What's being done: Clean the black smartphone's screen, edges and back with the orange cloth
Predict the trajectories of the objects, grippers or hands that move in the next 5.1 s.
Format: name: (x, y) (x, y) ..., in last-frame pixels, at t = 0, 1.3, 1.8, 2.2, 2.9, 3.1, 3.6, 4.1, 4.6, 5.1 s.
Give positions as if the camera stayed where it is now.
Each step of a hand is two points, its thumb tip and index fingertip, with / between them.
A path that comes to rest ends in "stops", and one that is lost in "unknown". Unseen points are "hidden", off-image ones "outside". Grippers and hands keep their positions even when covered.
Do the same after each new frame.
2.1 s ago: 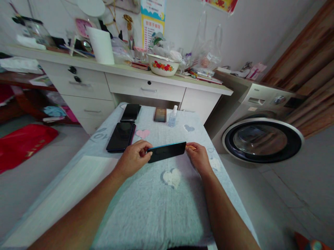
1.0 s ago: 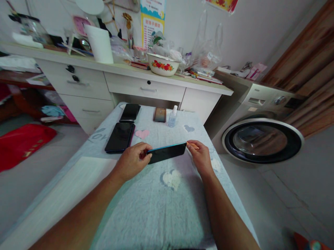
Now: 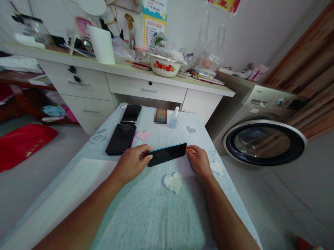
black smartphone with teal edge: (167, 154) (167, 154) (167, 153) (167, 153) (166, 152) (166, 153) (166, 153) (165, 152) (170, 152) (171, 160)
left hand: (151, 157)/(153, 156) (152, 154)/(152, 154) (152, 155)/(152, 154) (153, 153)/(156, 151) (151, 151)/(154, 148) (151, 149)/(152, 148) (150, 150)/(153, 148) (148, 148)/(150, 146) (153, 154)/(154, 153) (157, 168)/(161, 164)

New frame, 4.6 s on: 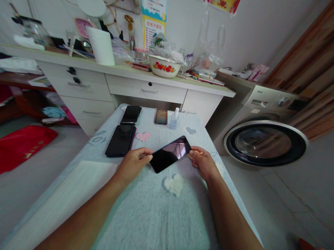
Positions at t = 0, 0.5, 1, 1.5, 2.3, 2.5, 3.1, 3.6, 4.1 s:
black smartphone with teal edge: (170, 154) (172, 162) (168, 164) (167, 168) (172, 159) (176, 157) (166, 160) (166, 154) (168, 153)
small orange cloth: (195, 153) (194, 152) (189, 152) (188, 153) (189, 155) (192, 153) (177, 155) (188, 146) (190, 145)
left hand: (154, 156)/(155, 154) (157, 170)/(161, 166) (159, 162)/(163, 158) (160, 166)/(161, 166) (159, 160)/(161, 153) (156, 157)/(156, 147) (156, 157)/(160, 152) (151, 153)/(152, 150) (153, 155)/(154, 152)
right hand: (189, 152)/(189, 150) (189, 150)/(190, 149) (186, 151)/(186, 150) (182, 153)/(182, 153) (180, 157)/(180, 154) (182, 157)/(183, 152) (177, 156)/(173, 159) (186, 145)/(181, 143) (188, 145)/(185, 143)

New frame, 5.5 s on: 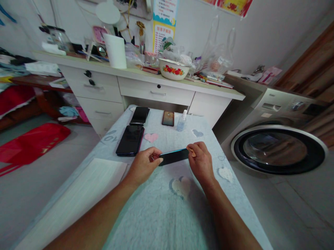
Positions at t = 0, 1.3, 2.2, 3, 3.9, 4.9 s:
black smartphone with teal edge: (176, 156) (175, 157) (188, 154) (188, 154) (175, 158) (189, 154)
small orange cloth: (192, 152) (181, 160) hidden hidden (183, 160) hidden
right hand: (192, 151)/(186, 148) (181, 158)/(174, 154) (169, 162)/(161, 158) (167, 163)/(160, 160) (183, 157)/(176, 153) (170, 163)/(162, 157)

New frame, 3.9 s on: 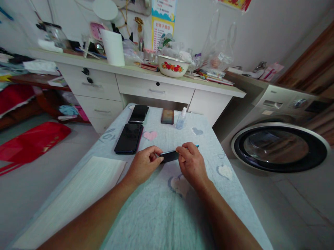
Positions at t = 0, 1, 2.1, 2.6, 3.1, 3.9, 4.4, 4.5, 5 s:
black smartphone with teal edge: (173, 156) (188, 151) (175, 154) (187, 151) (187, 152) (186, 151) (174, 155) stops
small orange cloth: (182, 158) hidden (187, 153) hidden hidden hidden (183, 157) (185, 155) (195, 151)
right hand: (182, 155)/(175, 151) (169, 160)/(160, 155) (189, 151)/(182, 148) (171, 158)/(164, 156) (167, 161)/(160, 157) (167, 161)/(160, 157) (183, 154)/(176, 151) (186, 154)/(179, 150) (195, 150)/(189, 147)

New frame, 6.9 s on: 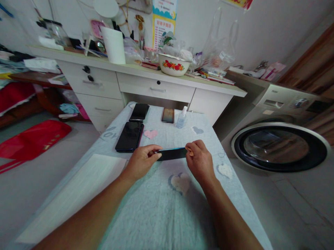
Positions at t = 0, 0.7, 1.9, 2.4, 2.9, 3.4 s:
black smartphone with teal edge: (175, 153) (191, 153) (190, 153) (189, 155) (170, 159) (173, 157)
small orange cloth: (190, 152) (174, 163) (172, 167) (175, 165) (177, 162) (181, 159)
left hand: (161, 154)/(163, 151) (167, 160)/(169, 156) (167, 161)/(170, 158) (166, 162)/(169, 161) (166, 160)/(169, 156) (163, 157)/(166, 154)
right hand: (190, 151)/(184, 148) (173, 159)/(167, 156) (172, 161)/(163, 157) (167, 165)/(160, 165) (177, 159)/(170, 157) (180, 156)/(175, 153)

